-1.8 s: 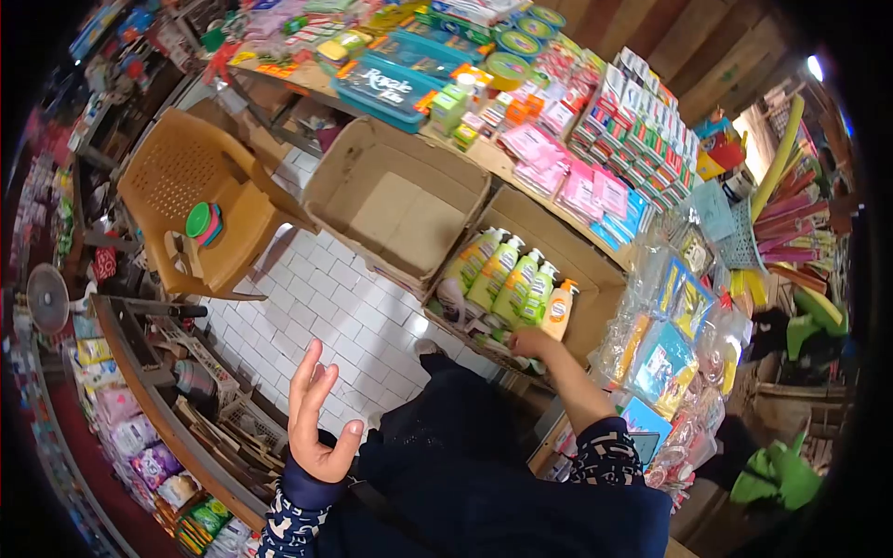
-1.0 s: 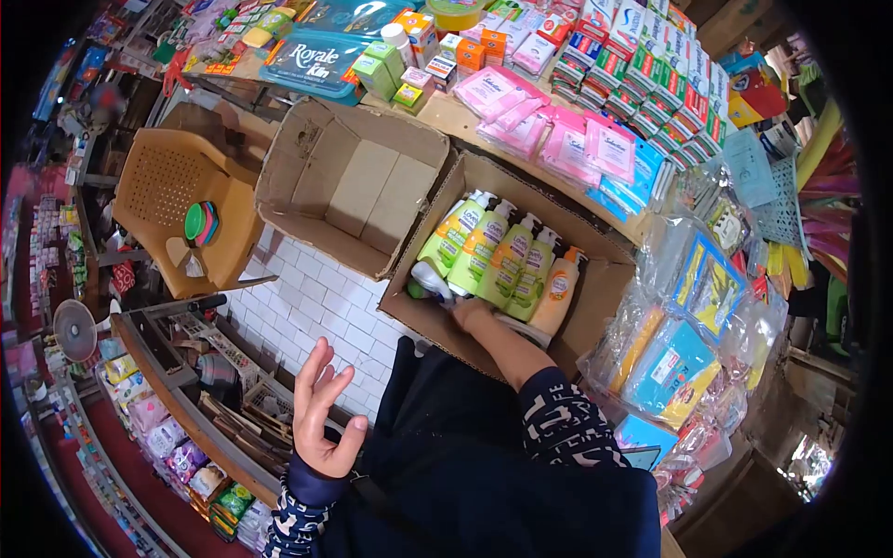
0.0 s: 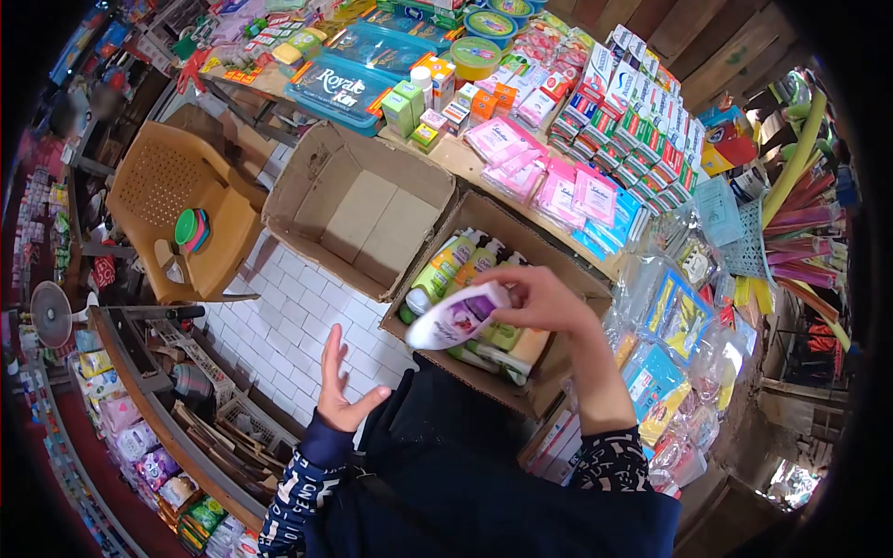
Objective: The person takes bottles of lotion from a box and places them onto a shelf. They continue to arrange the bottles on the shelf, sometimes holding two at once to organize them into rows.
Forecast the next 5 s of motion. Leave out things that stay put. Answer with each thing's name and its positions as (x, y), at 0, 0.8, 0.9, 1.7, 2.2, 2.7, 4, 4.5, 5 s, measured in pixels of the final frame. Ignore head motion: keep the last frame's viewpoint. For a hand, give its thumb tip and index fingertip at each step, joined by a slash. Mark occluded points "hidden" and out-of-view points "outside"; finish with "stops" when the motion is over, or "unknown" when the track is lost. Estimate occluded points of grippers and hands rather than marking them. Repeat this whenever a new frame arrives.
white Marina lotion bottle with purple label: (458, 317) (276, 397) (263, 414) hidden hidden hidden hidden hidden hidden
left hand: (386, 390)/(338, 330) (254, 398)/(256, 383) (235, 412)/(245, 396) unknown
right hand: (495, 319)/(479, 287) (416, 310)/(422, 289) (426, 303)/(427, 285) unknown

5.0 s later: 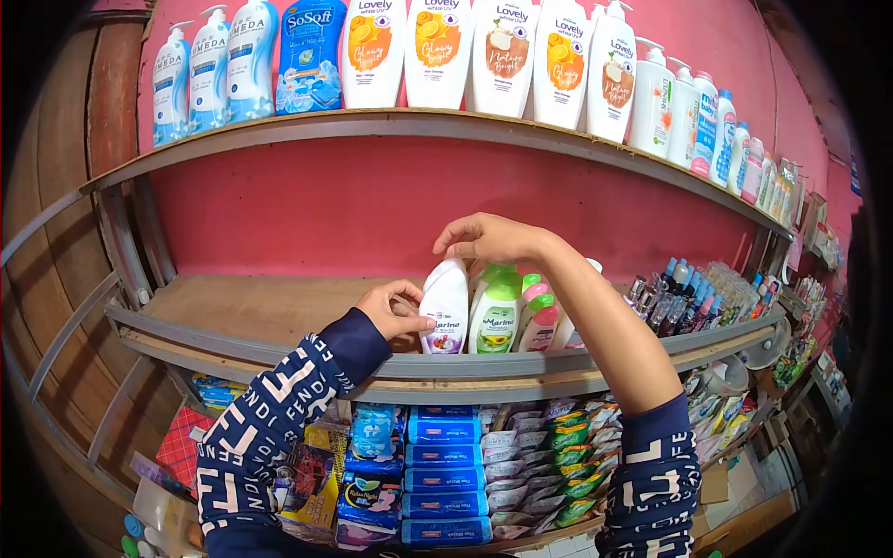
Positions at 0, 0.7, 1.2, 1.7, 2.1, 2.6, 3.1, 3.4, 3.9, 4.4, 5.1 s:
green-capped Marina lotion bottle: hidden hidden hidden hidden hidden hidden hidden hidden hidden outside (344, 325)
green-capped Marina lotion bottle: hidden hidden hidden hidden hidden hidden hidden hidden hidden outside (511, 178)
left hand: (432, 322)/(423, 305) (499, 474)/(503, 446) unknown
right hand: (448, 253)/(440, 256) (671, 435)/(672, 412) unknown

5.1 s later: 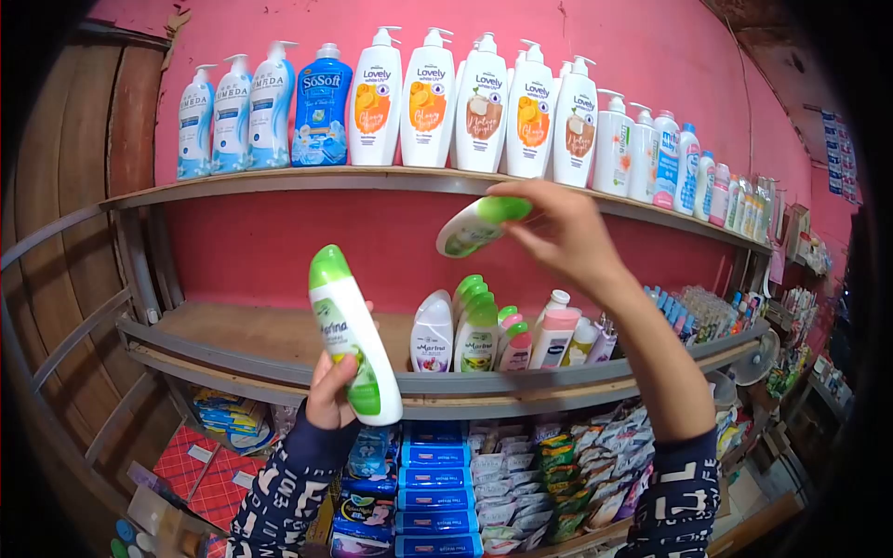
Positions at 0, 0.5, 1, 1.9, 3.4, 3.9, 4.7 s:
green-capped Marina lotion bottle: (353, 336) (392, 322) (404, 326) (408, 295) (433, 283) stops
green-capped Marina lotion bottle: (477, 226) (438, 283) (431, 296) stops
left hand: (349, 357)/(355, 309) (386, 329)/(401, 310) (399, 335)/(415, 318) (407, 306)/(412, 287) (419, 351)/(411, 304) (438, 346)/(427, 291) (416, 309)/(403, 265)
right hand: (509, 227)/(498, 193) (445, 272)/(438, 252) (438, 297)/(428, 285) (422, 238)/(404, 225) (442, 283)/(433, 273) (440, 281)/(431, 274) (473, 348)/(481, 294)

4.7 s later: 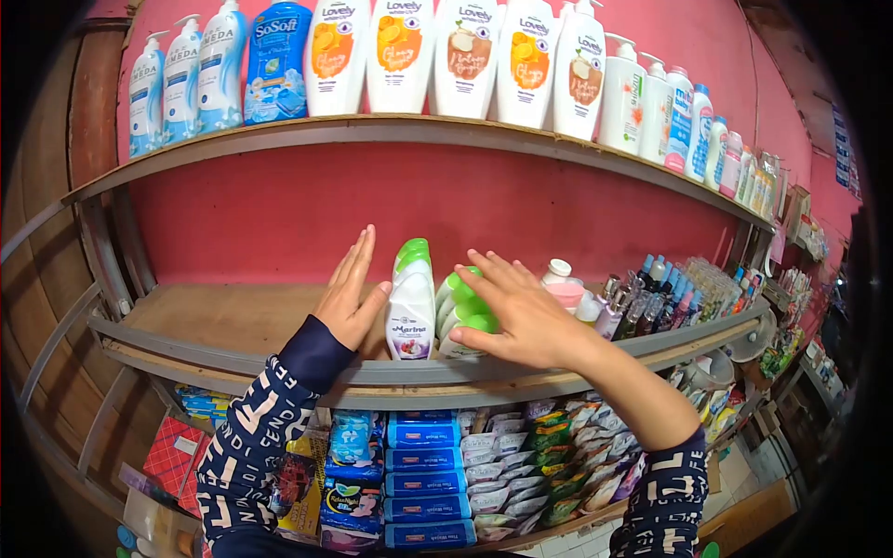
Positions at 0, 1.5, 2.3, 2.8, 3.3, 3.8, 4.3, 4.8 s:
green-capped Marina lotion bottle: (469, 326) (478, 319) (484, 315) (483, 318) (480, 318) (473, 314) stops
green-capped Marina lotion bottle: (455, 283) (470, 269) (465, 258) (449, 252) (449, 252) (441, 258) (453, 245) (460, 249)
green-capped Marina lotion bottle: (462, 294) (472, 280) (470, 267) (465, 262) stops
green-capped Marina lotion bottle: (467, 307) (475, 291) (472, 278) stops
left hand: (386, 288)/(369, 233) (474, 370)/(494, 328) (479, 338)/(485, 305) (475, 353)/(486, 318) (474, 366)/(485, 325) (475, 384)/(488, 340) (467, 374)/(486, 336) (462, 375)/(480, 339)
right hand: (458, 337)/(467, 267) (461, 261)/(456, 230) (468, 252)/(462, 244) (469, 247)/(456, 245) (472, 256)/(459, 250) (447, 251)/(439, 238) (457, 244)/(448, 237) (472, 248)/(459, 242)

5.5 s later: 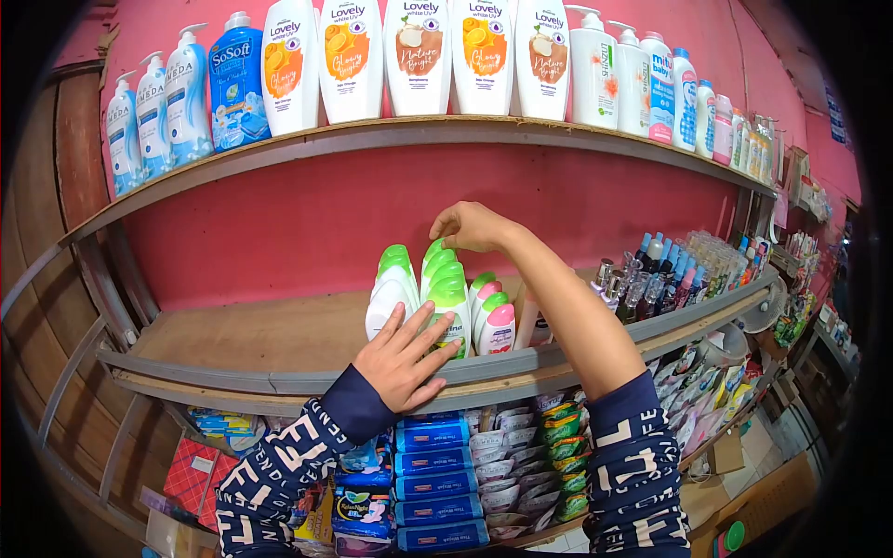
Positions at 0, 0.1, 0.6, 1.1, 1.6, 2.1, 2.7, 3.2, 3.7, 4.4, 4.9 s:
left hand: (444, 381)/(459, 344) (444, 380)/(459, 344) (432, 395)/(447, 359) (504, 525)/(533, 500) outside unknown
right hand: (448, 246)/(435, 237) (444, 246)/(431, 234) (466, 235)/(454, 219) (586, 373)/(581, 345) unknown

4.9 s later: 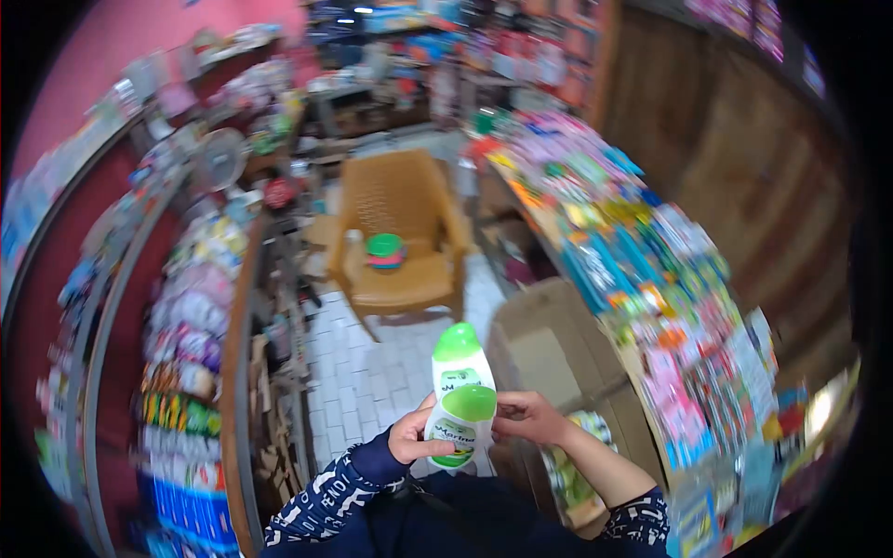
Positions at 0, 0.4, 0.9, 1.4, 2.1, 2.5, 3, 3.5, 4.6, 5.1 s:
green-capped Marina lotion bottle: (458, 425) (247, 471) (94, 517) (84, 495) (64, 452) (63, 451) (63, 450) (64, 452) hidden hidden
green-capped Marina lotion bottle: (460, 363) (180, 457) hidden hidden hidden hidden hidden hidden hidden hidden
left hand: (451, 451)/(466, 408) (262, 503)/(241, 463) (111, 536)/(89, 511) (95, 509)/(82, 494) (72, 460)/(63, 454) stops
right hand: (489, 425)/(478, 414) (180, 445)/(154, 421) unknown

